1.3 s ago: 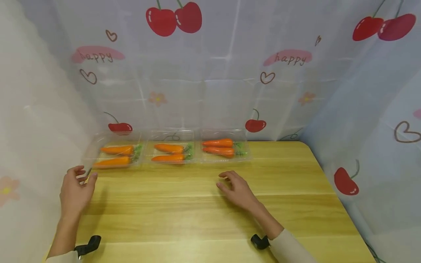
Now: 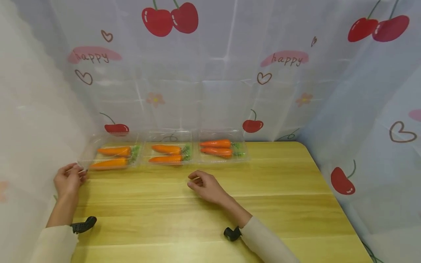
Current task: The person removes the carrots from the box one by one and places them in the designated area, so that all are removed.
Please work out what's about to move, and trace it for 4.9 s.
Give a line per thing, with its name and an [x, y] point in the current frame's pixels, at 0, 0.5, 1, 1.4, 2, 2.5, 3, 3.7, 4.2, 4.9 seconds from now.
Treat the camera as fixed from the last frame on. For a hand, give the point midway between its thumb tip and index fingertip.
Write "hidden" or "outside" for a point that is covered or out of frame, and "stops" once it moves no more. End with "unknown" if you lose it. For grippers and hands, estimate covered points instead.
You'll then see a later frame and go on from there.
clear plastic clamshell box: [111, 153] [110, 154] [108, 158] [106, 162] [105, 168] [101, 176] [101, 183] [103, 197] [111, 201] [136, 202]
orange carrot with green top: [116, 151] [116, 152] [114, 157] [112, 161] [110, 167] [107, 175] [107, 181] [109, 193] [116, 198] [139, 198]
orange carrot with green top: [111, 164] [111, 165] [108, 170] [106, 173] [105, 180] [101, 189] [101, 197] [105, 211] [113, 217] [135, 218]
left hand: [81, 165] [82, 166] [77, 171] [74, 177] [69, 185] [65, 194] [63, 203] [65, 214] [74, 217] [102, 212]
right hand: [190, 181] [186, 182] [170, 177] [154, 181] [142, 175] [136, 175] [136, 179] [141, 188] [149, 193] [172, 196]

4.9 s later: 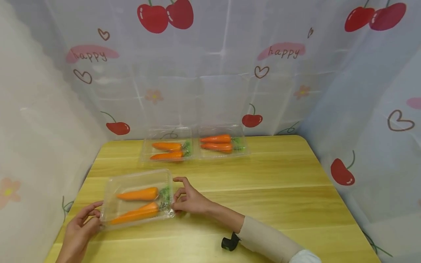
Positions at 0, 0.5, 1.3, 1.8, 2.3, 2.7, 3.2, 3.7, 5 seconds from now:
clear plastic clamshell box: [138, 198] [157, 193] [189, 188] [203, 189] [209, 188] [212, 189] [214, 191] [214, 192] [213, 195]
orange carrot with green top: [141, 194] [159, 190] [190, 184] [201, 185] [206, 185] [210, 186] [211, 188] [211, 189] [209, 192]
orange carrot with green top: [138, 213] [156, 208] [187, 202] [201, 202] [207, 202] [210, 204] [211, 206] [212, 207] [210, 211]
left hand: [106, 208] [127, 202] [159, 191] [172, 194] [181, 200] [184, 200] [185, 205] [185, 212] [183, 199]
right hand: [173, 191] [191, 189] [221, 187] [236, 188] [242, 189] [245, 194] [246, 197] [246, 195] [249, 188]

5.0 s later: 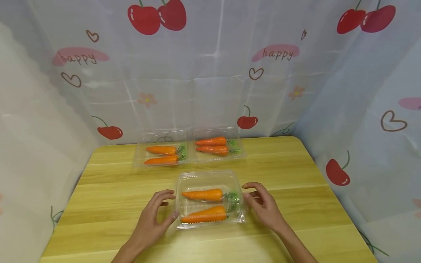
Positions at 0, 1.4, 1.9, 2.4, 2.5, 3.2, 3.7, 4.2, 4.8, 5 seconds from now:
clear plastic clamshell box: [209, 199] [210, 187] stops
left hand: [179, 204] [176, 154] [179, 148] [176, 148] [175, 149] [171, 175] [176, 185] [179, 187] stops
right hand: [245, 191] [238, 157] [238, 154] [237, 154] [237, 155] [225, 174] [212, 195] [211, 197] [212, 194] [217, 190]

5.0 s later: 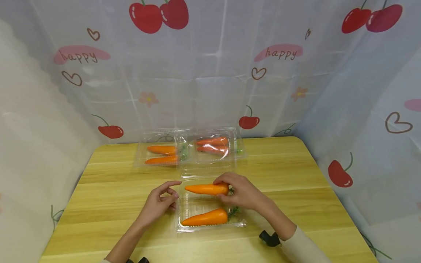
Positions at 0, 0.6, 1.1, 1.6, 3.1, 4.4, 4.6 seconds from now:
orange carrot with green top: [210, 189] [256, 161] [280, 156] [297, 152] [303, 150] stops
right hand: [218, 191] [263, 166] [285, 161] [302, 156] [308, 154] [253, 164] [240, 178]

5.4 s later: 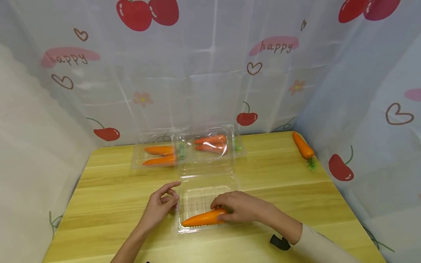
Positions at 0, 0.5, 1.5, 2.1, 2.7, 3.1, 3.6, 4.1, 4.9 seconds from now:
orange carrot with green top: [208, 218] [208, 218] [219, 193] [250, 171] [276, 157] [281, 156] [287, 151] [291, 145] [293, 142]
right hand: [217, 214] [216, 217] [227, 195] [257, 173] [281, 160] [285, 160] [291, 156] [294, 150] [298, 146]

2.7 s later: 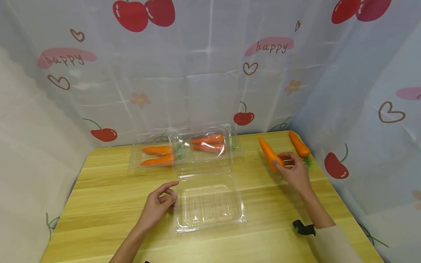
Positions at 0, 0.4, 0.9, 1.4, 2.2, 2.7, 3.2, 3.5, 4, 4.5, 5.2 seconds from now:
clear plastic clamshell box: [207, 184] [207, 184] [207, 184] [207, 184] [207, 184] [207, 184] [207, 184] [207, 184] [206, 184] [205, 185] [189, 196]
orange carrot with green top: [272, 156] [277, 155] [283, 150] [287, 144] stops
left hand: [179, 189] [179, 189] [179, 189] [179, 189] [179, 189] [179, 190] [179, 190] [179, 189] [180, 190] [178, 192] [160, 204]
right hand: [277, 159] [282, 159] [287, 155] [291, 149] [295, 145] [283, 144] [246, 157] [235, 165] [233, 172] [232, 174] [216, 183]

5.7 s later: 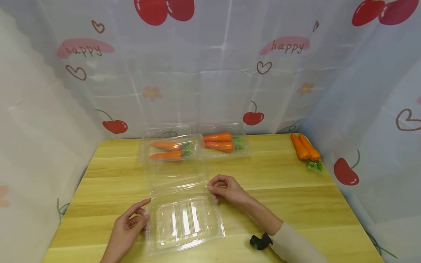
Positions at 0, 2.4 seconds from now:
clear plastic clamshell box: [180, 199] [107, 196]
left hand: [152, 207] [72, 238]
right hand: [210, 188] [138, 178]

